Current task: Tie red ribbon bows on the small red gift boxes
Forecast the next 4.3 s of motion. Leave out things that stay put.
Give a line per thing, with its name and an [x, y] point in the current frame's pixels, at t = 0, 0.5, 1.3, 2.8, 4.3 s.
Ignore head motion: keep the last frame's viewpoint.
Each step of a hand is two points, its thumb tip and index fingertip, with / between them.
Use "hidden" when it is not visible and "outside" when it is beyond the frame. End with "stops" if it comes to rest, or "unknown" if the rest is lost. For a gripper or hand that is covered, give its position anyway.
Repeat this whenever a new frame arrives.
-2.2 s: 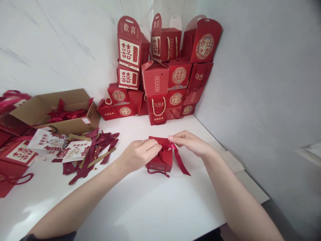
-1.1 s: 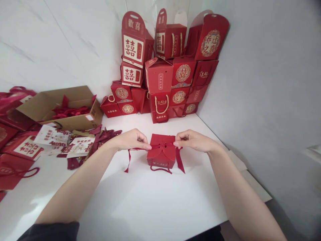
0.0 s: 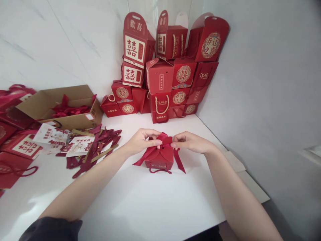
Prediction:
left hand: [162, 143]/[165, 139] [133, 158]/[134, 150] [158, 145]/[161, 146] [161, 150]/[162, 143] [151, 144]/[150, 146]
right hand: [172, 145]/[177, 149] [172, 146]/[178, 150] [171, 148]/[177, 150] [170, 145]/[164, 143] [171, 146]/[175, 149]

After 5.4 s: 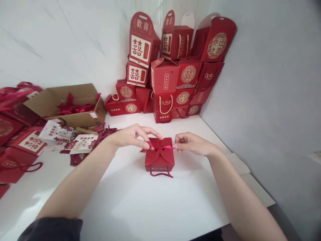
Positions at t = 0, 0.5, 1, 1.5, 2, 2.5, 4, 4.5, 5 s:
red satin ribbon: [161, 147] [162, 144] [163, 143] [158, 146] [159, 144] [158, 146] [163, 148] [164, 154] [163, 153]
left hand: [150, 149]/[152, 150] [164, 145]/[165, 143] [164, 150]/[163, 147] [162, 147]/[163, 147] [163, 149]/[159, 143] [161, 142]/[156, 143] [156, 148]/[158, 149] [158, 151]/[158, 153] [157, 151]/[159, 153]
right hand: [173, 147]/[178, 149] [172, 147]/[178, 149] [171, 142]/[166, 143] [164, 148]/[155, 141] [164, 139]/[163, 142] [162, 143]/[162, 144] [166, 141]/[165, 144] [163, 147]/[160, 147] [163, 148]/[162, 150]

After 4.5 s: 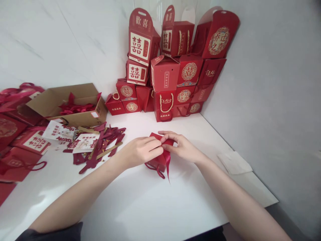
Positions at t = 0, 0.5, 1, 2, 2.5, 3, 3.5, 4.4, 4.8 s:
red satin ribbon: [165, 153] [164, 152] [164, 151] [160, 149] [159, 149] [161, 147] [160, 145] stops
left hand: [159, 150]/[159, 151] [158, 150]/[160, 151] [156, 148]/[159, 150] [155, 146]/[154, 146] [155, 149]/[149, 150] [149, 148]/[143, 150] [145, 146]/[150, 148] [148, 143]/[154, 142] [151, 144]/[150, 145]
right hand: [164, 146]/[161, 146] [164, 147]/[163, 149] [165, 141]/[162, 143] [163, 147]/[166, 149] [164, 144]/[167, 148] [172, 139]/[175, 143] [168, 140]/[170, 140] [168, 142]/[170, 143] [166, 143]/[169, 150]

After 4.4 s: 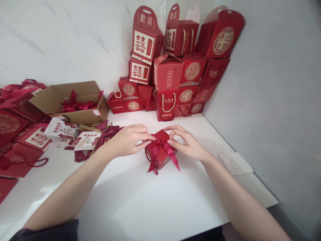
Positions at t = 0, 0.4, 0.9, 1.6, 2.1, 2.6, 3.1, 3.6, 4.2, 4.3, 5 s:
left hand: [149, 142]/[155, 141] [153, 143]/[152, 144] [157, 138]/[147, 146] [161, 146]/[147, 145] [160, 148]/[147, 146] [159, 149]/[146, 144] [159, 146]/[147, 146] [160, 153]/[149, 148] [160, 154]/[150, 151] [160, 155]/[150, 151] [155, 143]/[144, 148]
right hand: [170, 141]/[172, 143] [168, 142]/[170, 149] [168, 139]/[174, 147] [172, 132]/[176, 144] [172, 132]/[178, 140] [177, 150]/[187, 156] [184, 170]/[191, 170] [171, 140]/[171, 143] [173, 143]/[178, 149] [174, 143]/[180, 148] [175, 138]/[173, 143]

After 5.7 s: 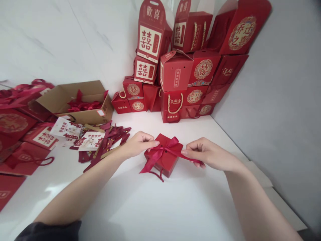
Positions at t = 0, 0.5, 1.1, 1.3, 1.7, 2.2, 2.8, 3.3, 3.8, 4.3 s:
small red gift box with cord handle: [164, 155] [163, 154] [163, 156] [161, 153] [164, 154] [165, 165] [165, 168] stops
red satin ribbon: [164, 149] [165, 147] [165, 151] [155, 158] [164, 150] [166, 161] stops
left hand: [160, 143]/[146, 149] [166, 150]/[147, 149] [166, 151]/[148, 149] [165, 149]/[147, 148] [167, 151]/[148, 148] [166, 163]/[148, 151] [163, 169]/[149, 156] [161, 169]/[148, 155] [159, 169]/[145, 154] [163, 158]/[144, 157]
right hand: [181, 152]/[194, 163] [180, 161]/[188, 165] [199, 137]/[198, 141] [155, 169]/[158, 157] [154, 171]/[155, 172] [183, 133]/[176, 140] [175, 160]/[183, 164] [176, 159]/[185, 162] [177, 159]/[187, 162] [183, 147]/[181, 150]

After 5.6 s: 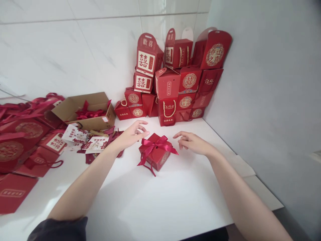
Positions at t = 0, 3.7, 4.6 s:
red double-happiness box with arched flap: [168, 84] [168, 84] [156, 95]
left hand: [149, 133]/[149, 127] [67, 141]/[37, 126] [152, 160]/[150, 143]
right hand: [181, 143]/[174, 141] [173, 141]/[171, 139] [151, 110]/[177, 74]

